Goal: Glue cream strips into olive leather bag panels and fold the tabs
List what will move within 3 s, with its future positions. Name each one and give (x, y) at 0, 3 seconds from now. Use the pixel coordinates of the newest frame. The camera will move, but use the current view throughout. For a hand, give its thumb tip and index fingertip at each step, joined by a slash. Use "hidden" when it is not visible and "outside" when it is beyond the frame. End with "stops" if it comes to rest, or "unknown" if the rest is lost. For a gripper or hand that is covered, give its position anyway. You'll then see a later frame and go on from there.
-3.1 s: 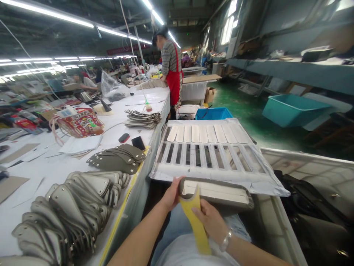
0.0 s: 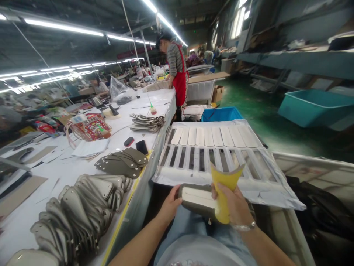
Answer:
yellow plastic scraper: (225, 191) (251, 188)
olive leather bag: (200, 201) (215, 203)
left hand: (184, 199)/(184, 184) (131, 175)/(120, 165)
right hand: (219, 182)/(219, 183) (219, 218)/(207, 189)

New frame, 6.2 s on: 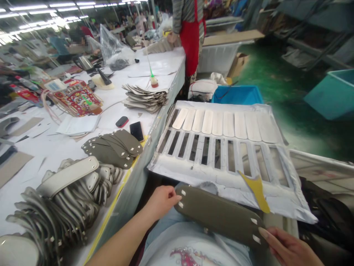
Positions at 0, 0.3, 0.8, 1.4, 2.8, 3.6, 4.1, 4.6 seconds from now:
olive leather bag: (216, 222) (216, 222) (218, 221) (220, 221) (216, 221) (214, 214) (218, 221) (225, 233)
olive leather panel with metal tabs: (219, 214) (220, 214) (218, 215) (220, 216) (216, 215) (214, 210) (217, 217) (224, 224)
left hand: (181, 196)/(175, 202) (182, 197)/(175, 203) (258, 256)/(266, 220) (262, 255)/(268, 224) (179, 197)/(180, 186) (200, 222)/(206, 196) (208, 238)/(216, 197) (202, 201)/(201, 179)

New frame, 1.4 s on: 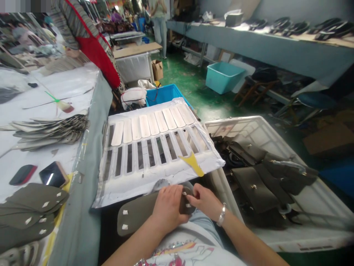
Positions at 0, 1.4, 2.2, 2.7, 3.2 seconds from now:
olive leather panel with metal tabs: (153, 209) (147, 212) (148, 208) (150, 212) (153, 216)
left hand: (187, 215)/(184, 189) (111, 222)/(111, 209) (138, 229)/(139, 200) (149, 237)/(147, 195) (124, 212)/(125, 190)
right hand: (187, 195)/(195, 197) (138, 226)/(125, 210) (157, 221)/(152, 196) (150, 228)/(148, 192) (179, 192)/(175, 177)

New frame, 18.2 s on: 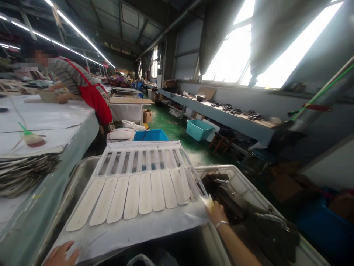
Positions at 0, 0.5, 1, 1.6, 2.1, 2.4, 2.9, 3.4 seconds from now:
cream strip with dark lining pocket: (185, 183) (187, 179) (196, 160) (155, 240) outside outside outside outside
right hand: (208, 208)/(213, 204) (189, 182)/(189, 186) (206, 175)/(206, 173) (198, 244)/(179, 218) outside outside outside outside

